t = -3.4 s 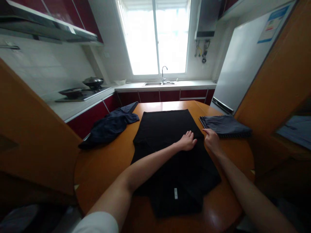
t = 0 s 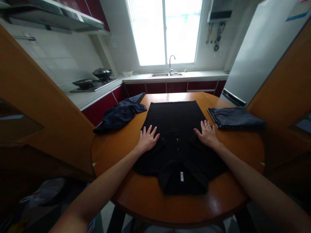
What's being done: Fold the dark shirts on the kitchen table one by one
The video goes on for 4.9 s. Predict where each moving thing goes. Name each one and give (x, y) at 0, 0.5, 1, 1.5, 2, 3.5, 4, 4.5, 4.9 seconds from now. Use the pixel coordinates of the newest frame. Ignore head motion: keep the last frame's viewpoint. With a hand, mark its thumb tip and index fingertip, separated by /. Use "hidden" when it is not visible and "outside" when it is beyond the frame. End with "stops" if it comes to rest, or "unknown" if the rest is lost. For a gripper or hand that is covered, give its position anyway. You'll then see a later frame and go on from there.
left hand: (159, 134)/(156, 127) (160, 135)/(158, 126) (164, 139)/(162, 130) (159, 135)/(152, 127) (154, 131)/(147, 125) (171, 162)/(173, 160) (170, 165)/(171, 168) (162, 169)/(172, 159) (173, 200)/(178, 167)
right hand: (196, 129)/(202, 122) (195, 129)/(200, 122) (194, 132)/(197, 125) (197, 130)/(204, 124) (197, 130)/(204, 125) (190, 162)/(191, 164) (194, 166)/(191, 171) (201, 165)/(191, 158) (191, 184)/(185, 164)

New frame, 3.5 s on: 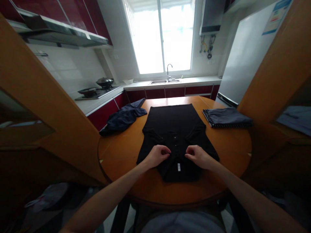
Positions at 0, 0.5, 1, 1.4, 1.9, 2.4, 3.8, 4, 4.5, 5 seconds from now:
left hand: (169, 155)/(171, 154) (168, 158)/(170, 161) (162, 160)/(170, 152) (171, 186)/(175, 159) (165, 185)/(172, 165) (161, 171)/(169, 164) (177, 168)/(179, 151) (177, 168)/(179, 151) (177, 168)/(179, 151) (175, 168)/(175, 149)
right hand: (186, 155)/(187, 157) (189, 158)/(187, 162) (195, 156)/(187, 151) (187, 173)/(181, 156) (195, 187)/(185, 162) (196, 168)/(189, 163) (185, 163)/(181, 147) (186, 163)/(183, 147) stops

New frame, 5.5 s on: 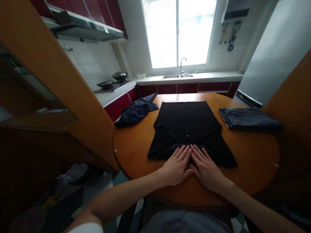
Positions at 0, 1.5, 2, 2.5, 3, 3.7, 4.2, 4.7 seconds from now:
left hand: (194, 171)/(193, 150) (172, 148)/(173, 146) (188, 163)/(190, 147) (184, 160)/(185, 145) (161, 159)/(175, 150) (194, 165)/(192, 148) (175, 167)/(175, 148) (184, 162)/(187, 146)
right hand: (194, 165)/(189, 149) (208, 149)/(205, 147) (191, 161)/(188, 146) (210, 157)/(199, 146) (227, 159)/(208, 150) (199, 164)/(197, 146) (213, 172)/(211, 151) (206, 153)/(203, 139)

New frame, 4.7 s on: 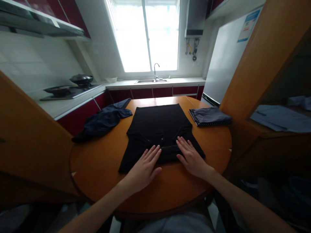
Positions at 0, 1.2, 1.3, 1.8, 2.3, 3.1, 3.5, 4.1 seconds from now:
black polo shirt: (160, 131) (160, 133) (161, 133) (160, 133) (161, 142) (161, 135) (161, 130) (161, 129)
left hand: (159, 168)/(161, 151) (126, 166)/(138, 159) (126, 167)/(139, 162) (127, 167)/(138, 163) (119, 187)/(132, 181) (133, 141)/(133, 143) (140, 129)/(139, 133) (140, 127)/(139, 128)
right hand: (180, 154)/(176, 141) (200, 154)/(188, 150) (199, 154)/(188, 153) (197, 157)/(188, 155) (205, 170)/(195, 168) (187, 133)/(188, 137) (180, 125)/(181, 127) (179, 122)/(180, 124)

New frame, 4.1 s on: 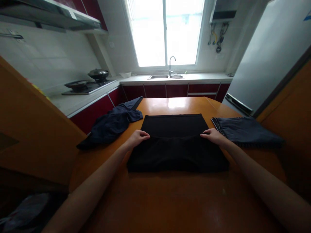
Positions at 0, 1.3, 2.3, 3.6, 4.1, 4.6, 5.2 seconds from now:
black polo shirt: (176, 142) (175, 142) (176, 140) (176, 145) (176, 158) (172, 163) (174, 163)
left hand: (151, 137)/(150, 138) (147, 137)/(147, 138) (172, 159)/(171, 145) (129, 175)/(131, 168) (116, 195)/(121, 194) (143, 149)/(141, 149) (144, 155)/(143, 155)
right hand: (200, 135)/(200, 137) (204, 136)/(203, 136) (177, 156)/(176, 143) (227, 169)/(225, 165) (236, 196)/(231, 196) (199, 148)/(199, 149) (201, 154)/(203, 155)

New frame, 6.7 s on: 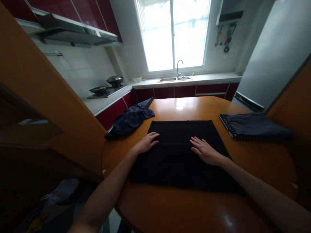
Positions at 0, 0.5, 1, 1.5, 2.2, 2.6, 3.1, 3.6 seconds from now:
left hand: (159, 141)/(160, 136) (156, 142)/(153, 145) (157, 139)/(157, 140) (158, 140)/(155, 141) (174, 157)/(179, 144) (161, 145)/(161, 136) (182, 178)/(186, 160) (161, 180)/(163, 161)
right hand: (192, 148)/(189, 141) (209, 143)/(210, 145) (210, 144)/(210, 145) (210, 144)/(210, 144) (187, 155)/(183, 142) (201, 143)/(201, 134) (183, 172)/(180, 155) (211, 173)/(207, 156)

